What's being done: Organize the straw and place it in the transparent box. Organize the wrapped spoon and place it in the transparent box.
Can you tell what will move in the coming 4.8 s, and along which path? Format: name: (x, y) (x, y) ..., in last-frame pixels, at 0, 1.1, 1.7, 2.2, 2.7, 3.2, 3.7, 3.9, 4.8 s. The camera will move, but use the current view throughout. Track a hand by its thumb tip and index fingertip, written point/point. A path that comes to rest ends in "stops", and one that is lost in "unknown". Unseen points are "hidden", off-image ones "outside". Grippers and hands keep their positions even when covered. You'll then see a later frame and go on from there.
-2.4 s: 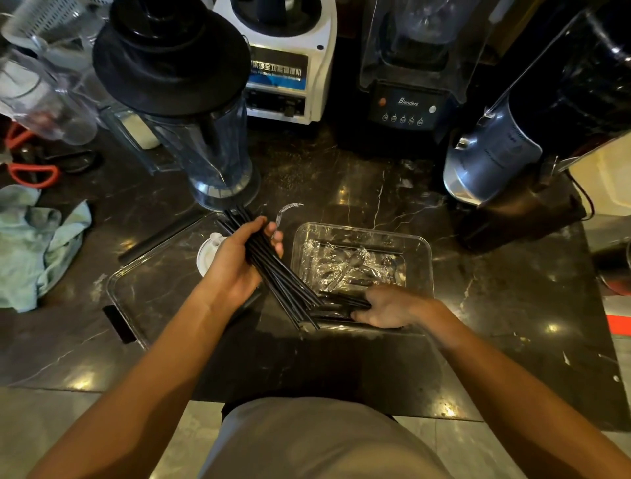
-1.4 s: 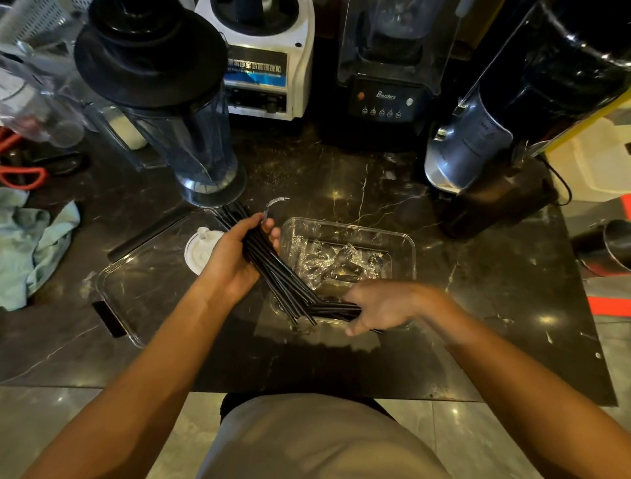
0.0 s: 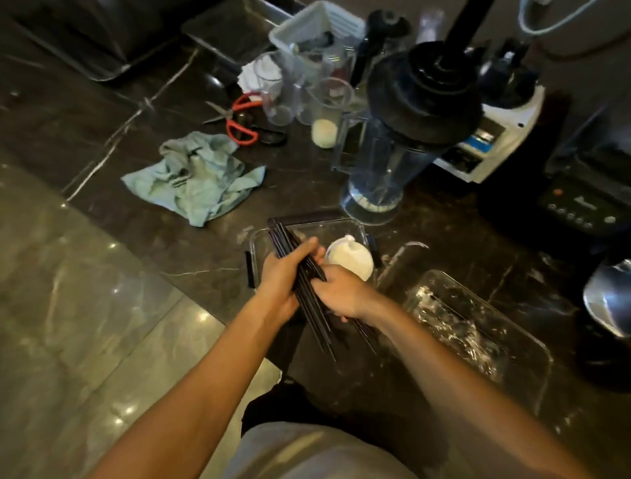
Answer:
bundle of black straws: (306, 286) (295, 248) (292, 259) (294, 287) (291, 253) (287, 257) (285, 264) stops
left hand: (313, 239)/(312, 244) (295, 207)/(296, 219) (319, 242)/(311, 252) (322, 266)/(318, 269) (312, 237)/(312, 238) (302, 261)/(288, 255) (288, 263)/(273, 250) (279, 264)/(268, 260) (466, 327)/(470, 319)
right hand: (310, 277)/(300, 274) (351, 253)/(319, 257) (353, 190)/(323, 196) (313, 189)/(287, 220) (276, 286)/(282, 272) (280, 287)/(279, 279) (275, 273)/(297, 272) (286, 265)/(296, 268) (482, 354)/(478, 352)

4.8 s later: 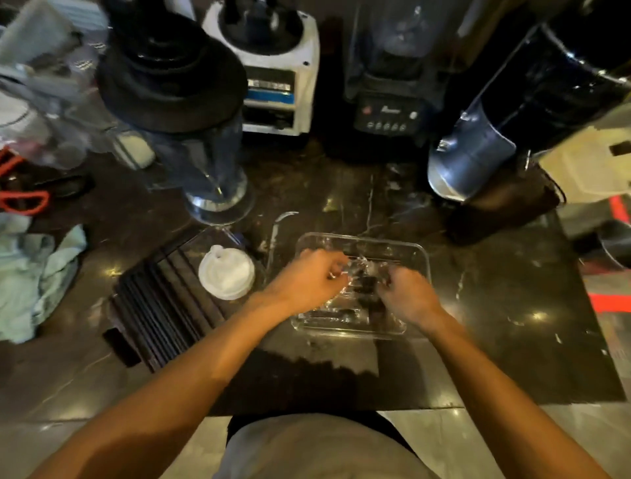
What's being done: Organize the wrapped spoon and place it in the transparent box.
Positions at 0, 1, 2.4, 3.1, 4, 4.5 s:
bunch of plastic-wrapped spoons: (357, 281) (359, 272) (327, 272) (341, 268) (347, 271) (316, 245)
left hand: (347, 274)/(349, 264) (354, 254)/(355, 262) (330, 263)/(339, 257) (342, 252)/(355, 250) (350, 282)/(358, 274) (327, 233)/(329, 247)
right hand: (377, 283)/(375, 282) (395, 257)/(393, 266) (368, 285)/(371, 292) (387, 296)/(382, 294) (415, 250)/(403, 263) (363, 298)/(360, 289)

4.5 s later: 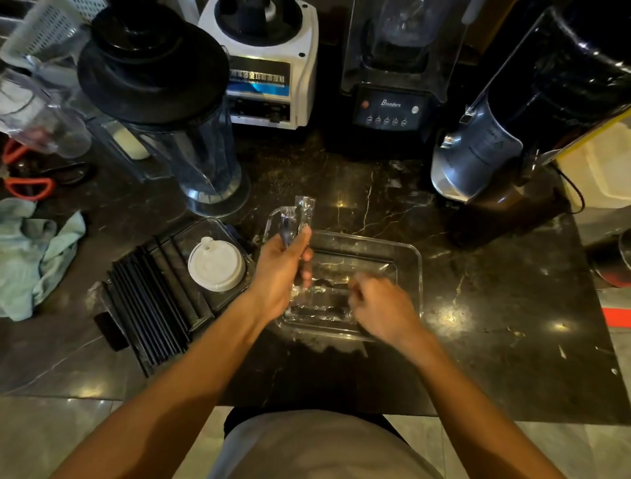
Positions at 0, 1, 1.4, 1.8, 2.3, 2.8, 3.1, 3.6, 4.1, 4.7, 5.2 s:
bunch of plastic-wrapped spoons: (296, 242) (289, 242) (239, 240) (230, 247) (240, 247) (254, 247) (281, 241) (358, 260) (373, 279) (373, 282) (379, 276)
left hand: (310, 230)/(311, 244) (298, 235)/(307, 238) (244, 231)/(252, 230) (234, 237)/(244, 234) (245, 237)/(255, 235) (259, 237)/(269, 235) (284, 233)/(293, 233) (365, 265)/(370, 259) (378, 282)/(383, 280) (365, 303)/(369, 297) (360, 291)/(379, 249)
right hand: (348, 298)/(346, 289) (320, 296)/(325, 297) (336, 293)/(313, 275) (337, 293)/(314, 277) (315, 277)/(319, 285) (327, 285)/(311, 274) (340, 290)/(344, 296) (358, 277)/(352, 292) (375, 292)/(371, 287) (377, 295)/(369, 294) (382, 289)/(372, 288)

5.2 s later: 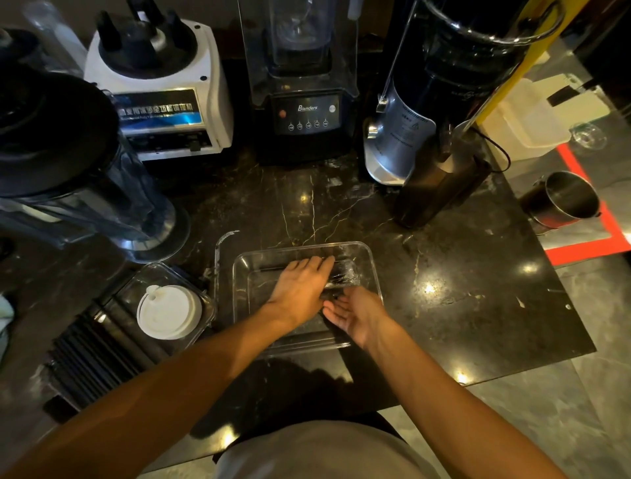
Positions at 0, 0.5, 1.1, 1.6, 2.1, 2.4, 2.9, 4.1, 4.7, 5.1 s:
bunch of plastic-wrapped spoons: (337, 278) (322, 280) stops
single black straw: (296, 265) (296, 265) (296, 265) (296, 265) (296, 265) (296, 265) (302, 266) (302, 278) (315, 335) (312, 341)
left hand: (323, 298)/(331, 252) (308, 298)/(302, 290) (307, 287)/(288, 273) (302, 284)/(285, 266) (304, 288)/(292, 264) (305, 289)/(298, 261) (268, 290)/(271, 268) (272, 284)/(273, 281) (294, 330)/(300, 329) (296, 324)/(300, 327)
right hand: (343, 291)/(333, 292) (339, 297)/(331, 293) (338, 294)/(332, 290) (334, 298)/(331, 292) (334, 296)/(329, 291) (331, 299)/(327, 294) (315, 302)/(311, 298) (330, 300)/(324, 293) (338, 326)/(335, 329) (326, 310)/(322, 304)

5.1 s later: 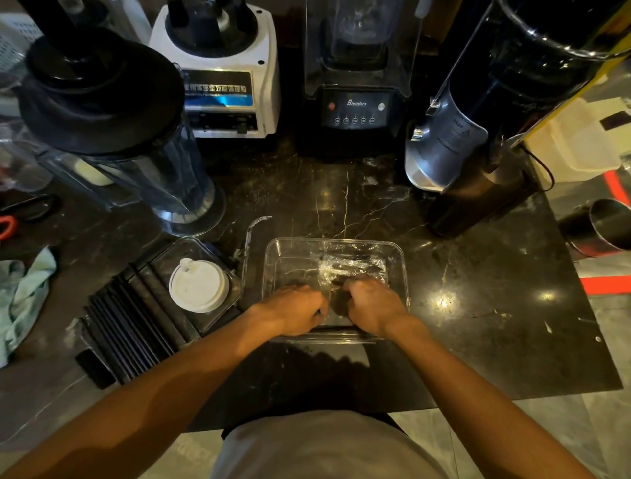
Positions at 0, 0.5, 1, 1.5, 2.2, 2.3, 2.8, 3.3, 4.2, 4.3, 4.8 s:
bundle of black straws: (128, 328) (128, 328) (120, 345) (134, 342) (158, 323) (162, 319) (162, 322) (227, 298) (337, 314) stops
left hand: (320, 315)/(322, 319) (324, 313)/(328, 312) (96, 338)/(105, 289) (102, 380)/(136, 296) (122, 342)/(161, 292) (127, 334)/(155, 300) (137, 331)/(145, 316) (201, 312)/(208, 298) (328, 329)/(333, 309) (329, 323)/(331, 299) (327, 318)/(331, 292)
right hand: (350, 305)/(346, 299) (354, 302)/(348, 301) (170, 333)/(177, 332) (121, 372)/(190, 324) (133, 368)/(173, 319) (148, 354)/(176, 318) (162, 339)/(175, 314) (233, 319)/(238, 300) (359, 324)/(352, 310) (367, 324)/(357, 303) (364, 309)/(352, 289)

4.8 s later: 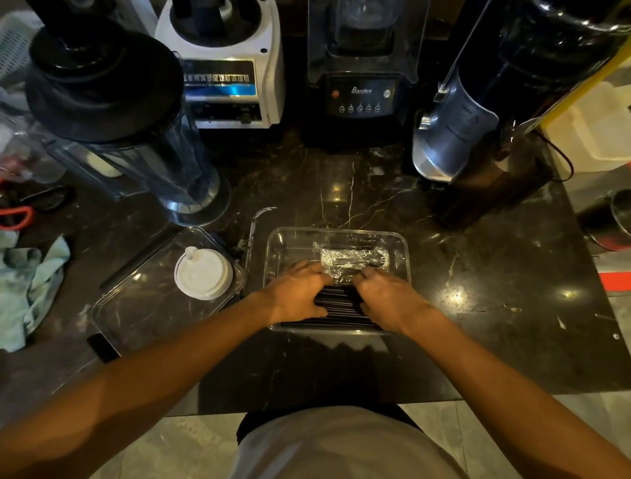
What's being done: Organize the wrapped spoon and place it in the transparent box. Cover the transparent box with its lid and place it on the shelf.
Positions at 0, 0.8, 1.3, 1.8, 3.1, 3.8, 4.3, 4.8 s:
bundle of black straws: (340, 305) (318, 309) stops
stack of white cup lids: (203, 273) (203, 273) (203, 274) (199, 279) (302, 263) (293, 269) stops
left hand: (329, 309)/(333, 283) (182, 257)/(165, 248) (191, 274)/(191, 282) (191, 283)/(181, 280) (320, 263)/(302, 258) (216, 266)/(224, 257) (115, 323)/(77, 336) (85, 330)/(93, 338)
right hand: (366, 301)/(355, 280) (217, 239)/(221, 229) (213, 262)/(221, 266) (209, 274)/(218, 271) (313, 261)/(309, 260) (307, 243)/(311, 237) (195, 330)/(181, 297) (204, 343)/(181, 293)

